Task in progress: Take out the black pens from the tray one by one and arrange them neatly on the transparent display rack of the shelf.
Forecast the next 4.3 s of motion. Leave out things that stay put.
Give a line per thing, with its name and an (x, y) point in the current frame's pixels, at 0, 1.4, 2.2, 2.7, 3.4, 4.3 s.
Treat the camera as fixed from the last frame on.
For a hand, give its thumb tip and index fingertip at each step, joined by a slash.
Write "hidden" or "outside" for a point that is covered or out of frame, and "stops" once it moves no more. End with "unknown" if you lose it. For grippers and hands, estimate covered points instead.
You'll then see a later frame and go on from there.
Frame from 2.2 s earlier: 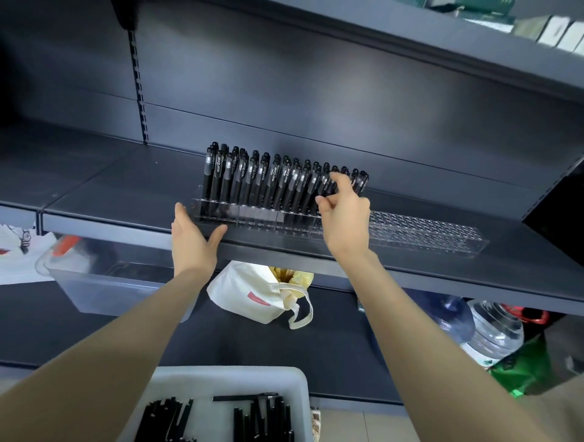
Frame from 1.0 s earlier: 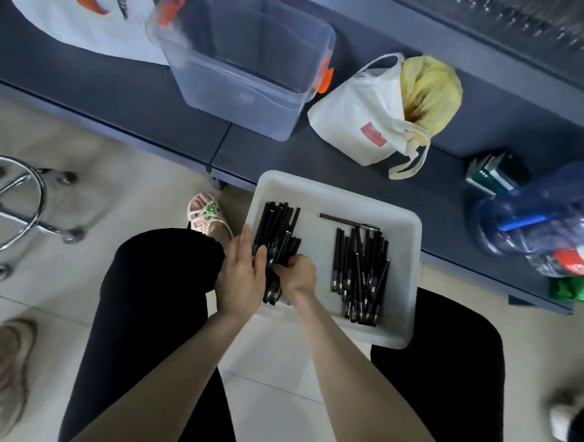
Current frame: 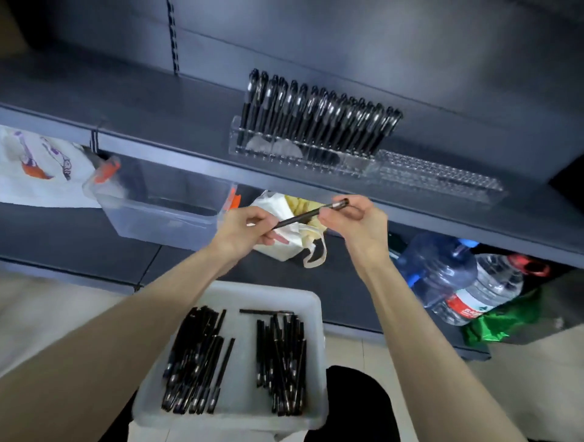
black pen: (308, 215) (364, 130) hidden hidden hidden hidden
black pen: hidden hidden hidden (203, 358) (247, 299) (403, 121)
left hand: (275, 219)/(277, 226) (272, 147)/(224, 121) (180, 328)/(168, 308) (174, 339)/(158, 318) (228, 277)/(228, 273) (283, 148)/(223, 114)
right hand: (320, 216)/(330, 203) (371, 120)/(373, 106) (244, 310)/(244, 303) (200, 361)/(205, 362) (252, 305)/(249, 297) (411, 107)/(432, 93)

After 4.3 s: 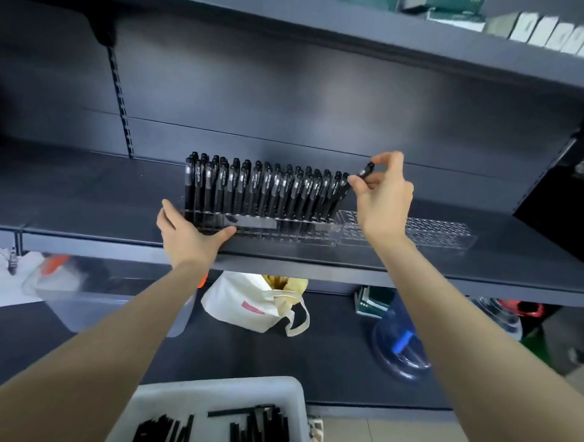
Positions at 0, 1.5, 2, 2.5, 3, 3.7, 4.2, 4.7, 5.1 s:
black pen: hidden hidden outside outside (241, 332) (352, 184) (336, 197) (337, 200) hidden
left hand: (234, 224)/(166, 198) outside outside outside (203, 352)/(210, 355) (229, 222)/(162, 204) (225, 224)/(171, 208) (217, 233)/(163, 210) (148, 398)/(127, 373)
right hand: (354, 174)/(372, 159) (216, 394)/(221, 379) outside outside (260, 327)/(268, 317) (363, 168)/(372, 160) (342, 181)/(341, 170) (339, 197)/(343, 181) (258, 341)/(259, 327)

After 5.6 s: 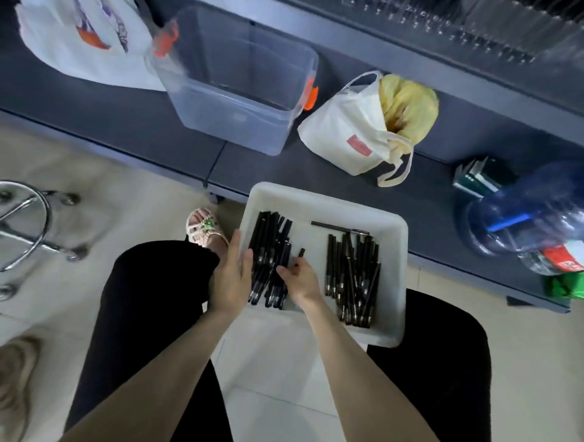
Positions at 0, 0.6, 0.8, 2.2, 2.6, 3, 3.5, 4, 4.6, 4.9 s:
clear rack full of pens: (447, 26) (447, 26) (447, 26) (447, 26) (447, 26) (447, 26) (447, 26) (457, 5) outside outside
black pen: hidden (290, 253) (305, 235) outside outside outside outside hidden hidden hidden
left hand: (256, 245)/(237, 231) (254, 245)/(236, 229) (278, 218)/(268, 204) outside outside outside outside outside outside outside
right hand: (276, 268)/(281, 265) (287, 251)/(282, 247) (310, 244)/(300, 230) outside outside outside outside outside outside outside

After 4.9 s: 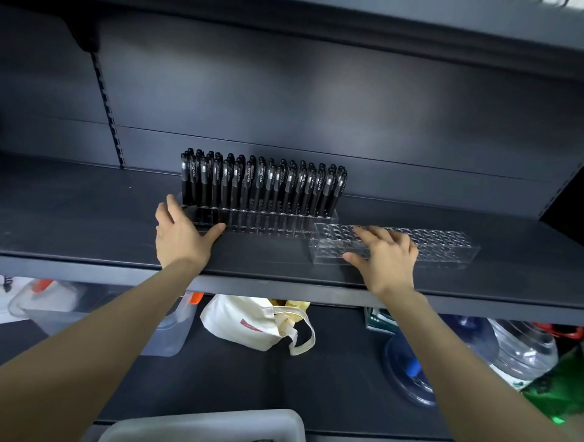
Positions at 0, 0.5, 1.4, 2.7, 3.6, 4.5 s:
mostly empty clear rack: (394, 245) (296, 251) (272, 241) stops
black pen: hidden hidden hidden outside (181, 289) (180, 186)
left hand: (222, 222)/(169, 195) (231, 260)/(233, 223) (143, 333)/(137, 299) outside (114, 312)/(115, 320) (188, 248)/(177, 219)
right hand: (345, 248)/(355, 221) (267, 251)/(272, 213) (235, 308)/(244, 271) outside (193, 289)/(204, 271) (180, 177)/(186, 156)

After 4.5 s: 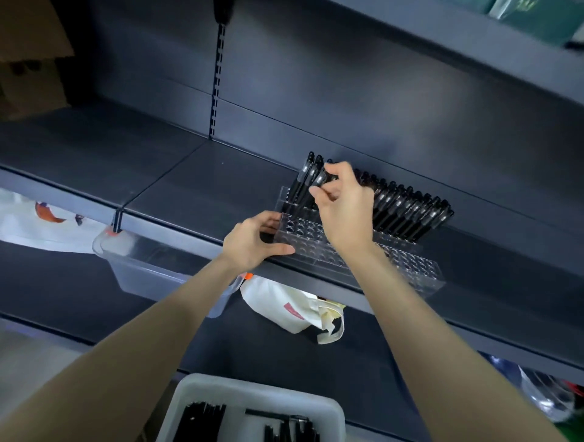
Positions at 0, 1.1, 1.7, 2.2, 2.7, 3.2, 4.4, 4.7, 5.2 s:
black pen: (308, 193) (296, 202) hidden hidden hidden hidden hidden hidden hidden
black pen: hidden hidden hidden outside (265, 397) (341, 240) (314, 205) hidden hidden
left hand: (296, 248)/(284, 215) (172, 427)/(156, 401) outside/(150, 434) outside/(149, 436) (228, 375)/(227, 382) (287, 252)/(277, 245) (284, 253)/(268, 215) (220, 333)/(217, 311) outside
right hand: (314, 186)/(322, 167) (249, 390)/(254, 375) outside outside (279, 418)/(283, 395) (364, 222)/(391, 207) (327, 200)/(328, 178) (297, 284)/(302, 266) outside

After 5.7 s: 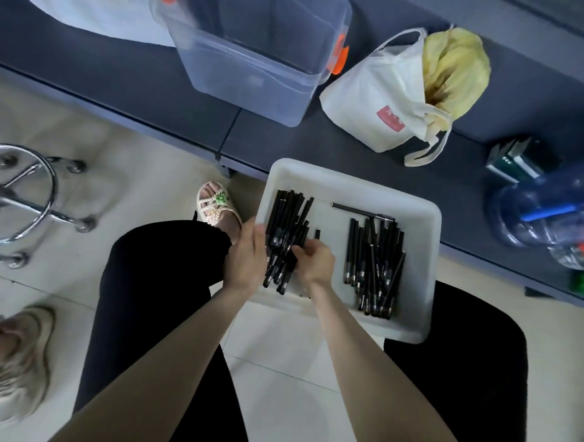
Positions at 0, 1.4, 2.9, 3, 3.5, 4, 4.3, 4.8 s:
black pen: (294, 259) outside outside outside hidden hidden hidden hidden
black pen: hidden hidden hidden hidden hidden (297, 254) (295, 254) (360, 203)
left hand: (259, 223)/(260, 217) outside outside outside (275, 226)/(256, 202) (275, 232)/(257, 210) (274, 234)/(256, 209) (335, 195)/(336, 175)

